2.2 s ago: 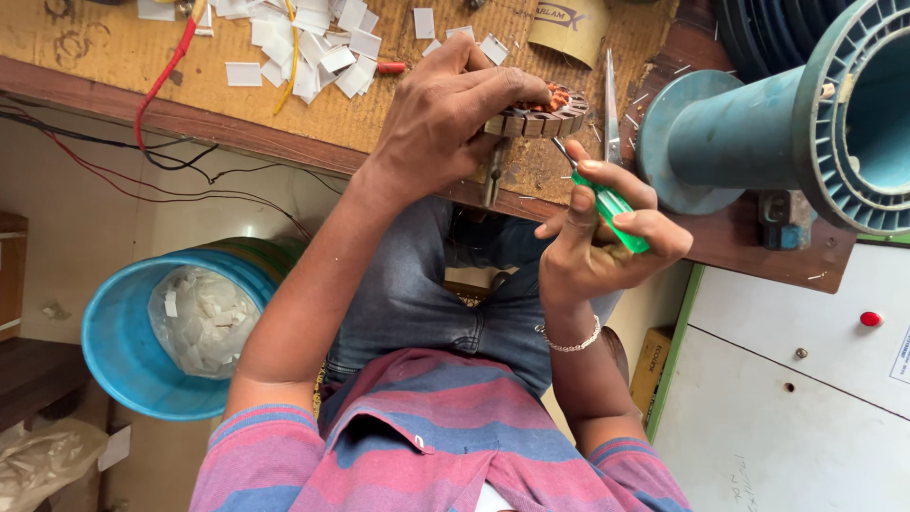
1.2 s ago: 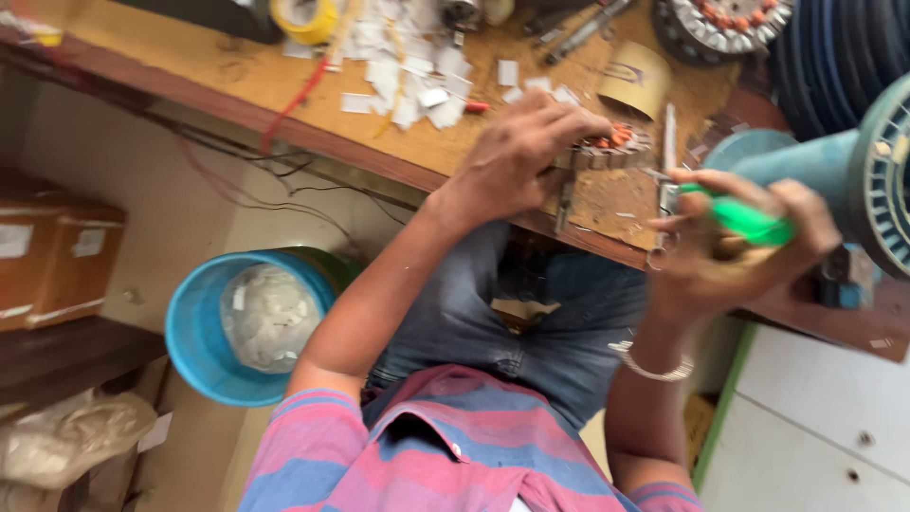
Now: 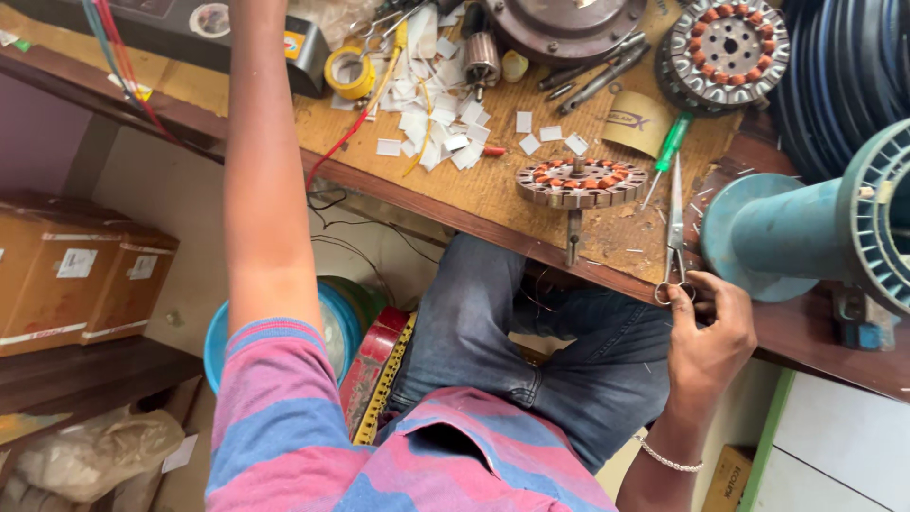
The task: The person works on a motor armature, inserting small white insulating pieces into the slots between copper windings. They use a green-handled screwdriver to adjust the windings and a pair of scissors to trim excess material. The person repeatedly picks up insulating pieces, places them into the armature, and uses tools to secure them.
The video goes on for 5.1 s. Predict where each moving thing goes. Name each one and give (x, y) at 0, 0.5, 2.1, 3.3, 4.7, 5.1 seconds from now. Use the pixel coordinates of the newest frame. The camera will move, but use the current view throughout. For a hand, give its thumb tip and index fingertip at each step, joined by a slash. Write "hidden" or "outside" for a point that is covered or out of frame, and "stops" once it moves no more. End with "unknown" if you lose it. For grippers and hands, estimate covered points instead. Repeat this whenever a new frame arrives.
steel scissors: (675, 236) (676, 238) (677, 239) (720, 375) (622, 297) (628, 302)
small white insulating piece: hidden hidden hidden (517, 42) (658, 245) (649, 232)
right hand: (673, 288)/(693, 276) (672, 291)/(689, 283) (660, 289)/(710, 270) (645, 344)/(667, 329) (574, 371)/(573, 312) (580, 350)/(579, 314)

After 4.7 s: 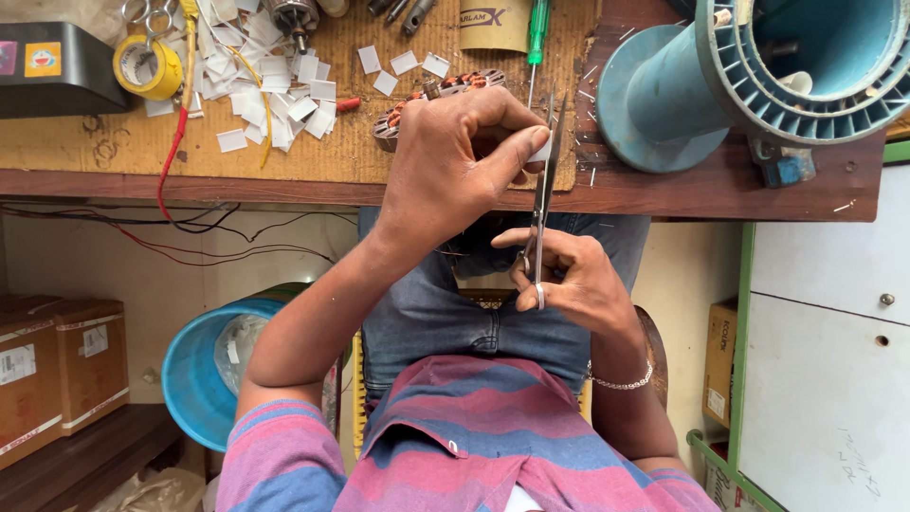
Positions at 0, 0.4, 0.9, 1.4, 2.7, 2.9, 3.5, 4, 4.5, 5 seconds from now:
steel scissors: (540, 210) (550, 213) (612, 115) (556, 120) stops
small white insulating piece: (540, 146) (524, 135) (441, 221) (472, 238) (462, 241) (463, 248) (459, 234) (440, 262) (430, 244) (423, 252)
left hand: (537, 129)/(538, 134) (519, 117)/(525, 118) (427, 221)/(434, 212) (461, 238)/(465, 230) (458, 247)/(451, 242) (467, 247)/(461, 237) (449, 244)/(451, 228) (435, 271)/(434, 268) (428, 250)/(414, 249) (416, 262)/(407, 252)
right hand: (513, 306)/(500, 244) (520, 280)/(511, 242) (602, 176)/(637, 158) (538, 198)/(531, 165) (462, 237)/(469, 230) (474, 249)/(478, 233) (466, 233)/(473, 225) (447, 272)/(446, 265) (433, 239)/(440, 234) (433, 257)/(438, 244)

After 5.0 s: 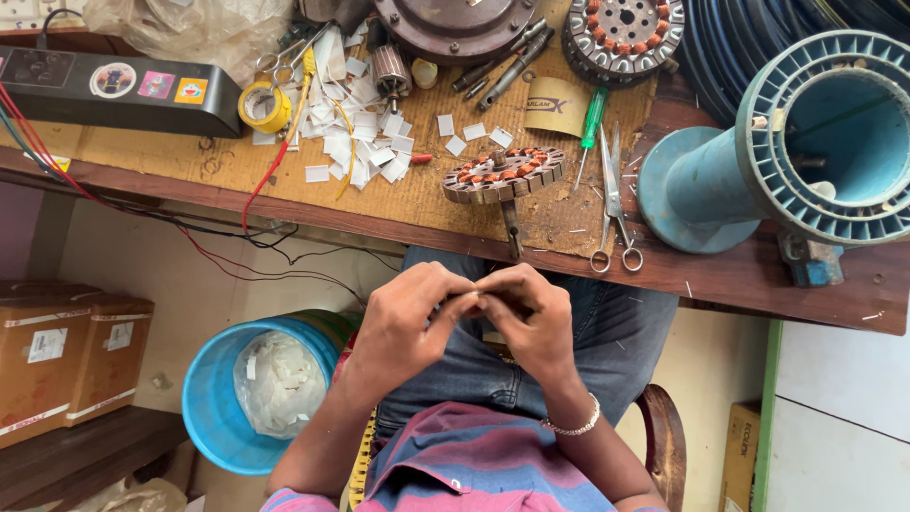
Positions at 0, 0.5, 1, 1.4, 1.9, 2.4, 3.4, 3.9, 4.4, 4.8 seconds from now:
copper-wound motor armature with shaft: (503, 175) (503, 175) (503, 175) (516, 173) (517, 178) (510, 183) (521, 180) (519, 181) (523, 189) (530, 191)
small white insulating piece: (478, 294) (491, 335) (548, 295) (603, 286) (613, 238) (545, 187) (534, 219) (546, 190) (550, 197) (548, 203)
left hand: (474, 301)/(469, 290) (479, 344)/(473, 334) (517, 301)/(517, 234) (505, 196)/(518, 156) (511, 190)/(507, 158) (511, 200)/(510, 166) (519, 196)/(535, 169) (524, 195)/(537, 160) (532, 211)/(543, 163) (534, 210)/(531, 183)
right hand: (481, 301)/(488, 290) (498, 328)/(500, 325) (558, 298)/(552, 293) (610, 292)/(605, 286) (615, 235)/(629, 232) (553, 188)/(559, 186) (543, 208)/(550, 211) (555, 186)/(559, 187) (554, 198)/(564, 192) (551, 202)/(565, 201)

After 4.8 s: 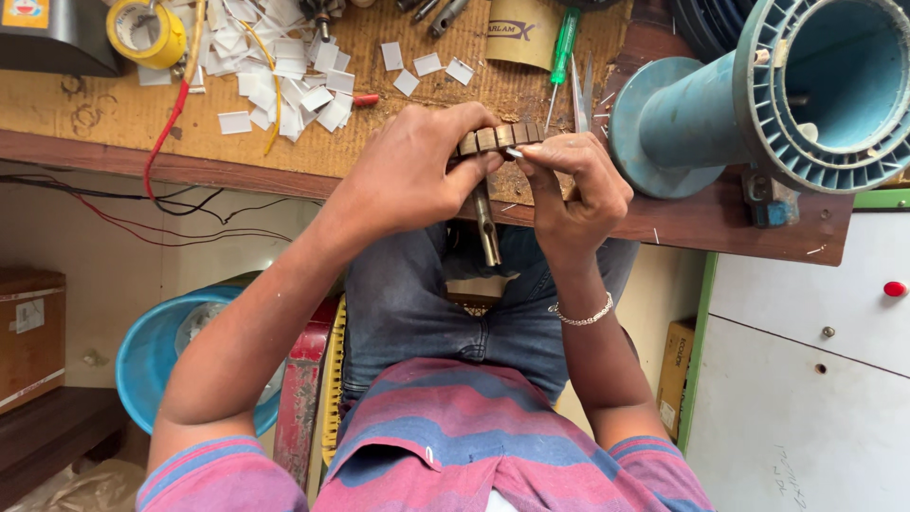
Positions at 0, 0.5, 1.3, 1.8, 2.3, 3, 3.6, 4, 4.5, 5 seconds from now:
copper-wound motor armature with shaft: (492, 141) (505, 153) (505, 149) (502, 149) (499, 154) (495, 127) (497, 129) (495, 185) (487, 185) (476, 177)
small white insulating piece: (513, 154) (524, 169) (517, 165) (513, 166) (514, 166) (509, 136) hidden hidden hidden hidden
left hand: (496, 162)/(492, 129) (505, 178)/(498, 138) (506, 174)/(485, 146) (503, 174)/(479, 152) (503, 178)/(474, 154) (503, 149)/(487, 118) (491, 159)/(493, 123) (460, 212)/(504, 171) (461, 218)/(489, 195) (468, 207)/(476, 198)
right hand: (516, 152)/(533, 151) (525, 162)/(542, 167) (527, 171)/(524, 165) (533, 171)/(522, 162) (529, 178)/(521, 168) (529, 146)/(514, 139) (527, 159)/(511, 139) (503, 219)/(509, 213) (526, 239)/(530, 221) (512, 240)/(503, 222)

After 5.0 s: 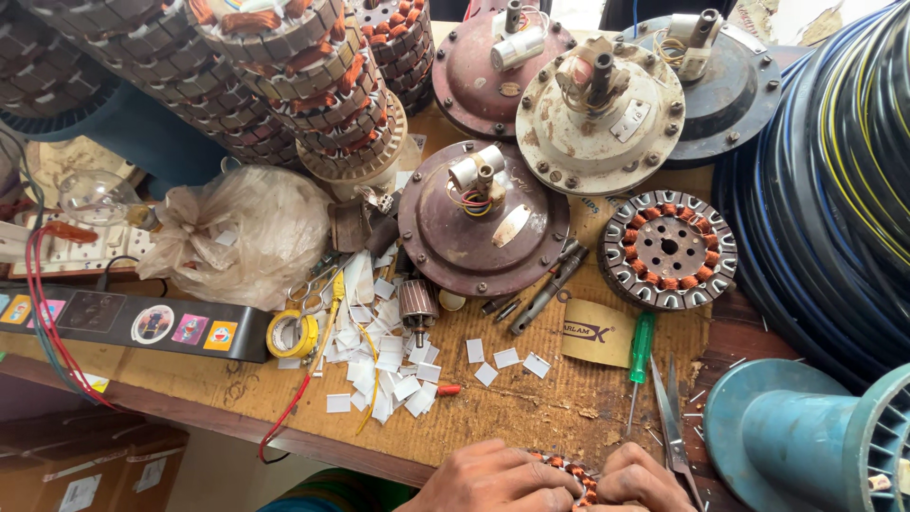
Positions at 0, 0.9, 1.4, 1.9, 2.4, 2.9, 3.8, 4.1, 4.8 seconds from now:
copper-wound motor armature with shaft: (562, 479) (558, 481) (556, 483) (555, 482) (554, 486) (556, 507) (562, 483) (563, 479) (585, 407)
left hand: outside/(561, 500) outside outside/(550, 507) outside/(555, 510) outside/(555, 511) outside/(558, 505) outside/(557, 504) (559, 509)/(554, 501) outside/(560, 424)
right hand: outside/(592, 503) outside outside outside outside outside outside/(583, 511) outside/(593, 506) (611, 429)/(612, 409)

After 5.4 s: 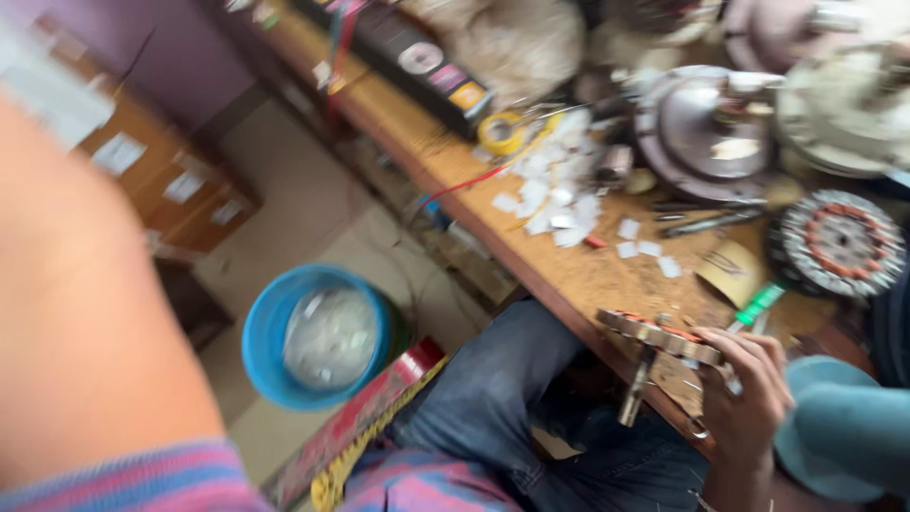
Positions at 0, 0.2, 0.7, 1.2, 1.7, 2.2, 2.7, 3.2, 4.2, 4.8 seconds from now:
copper-wound motor armature with shaft: (660, 337) (659, 315) (679, 302) (706, 305) (688, 309) (677, 315) (687, 353) (677, 334) (676, 320) (667, 317)
small white insulating piece: hidden hidden (708, 328) (739, 333) (718, 333) (707, 336) hidden hidden hidden hidden
right hand: (696, 352)/(709, 336) (695, 336)/(712, 313) (706, 327)/(739, 305) (744, 333)/(772, 309) (719, 334)/(751, 311) (703, 340)/(735, 314) (699, 367)/(721, 340) (690, 350)/(719, 329) (671, 341)/(712, 309) (658, 339)/(698, 310)

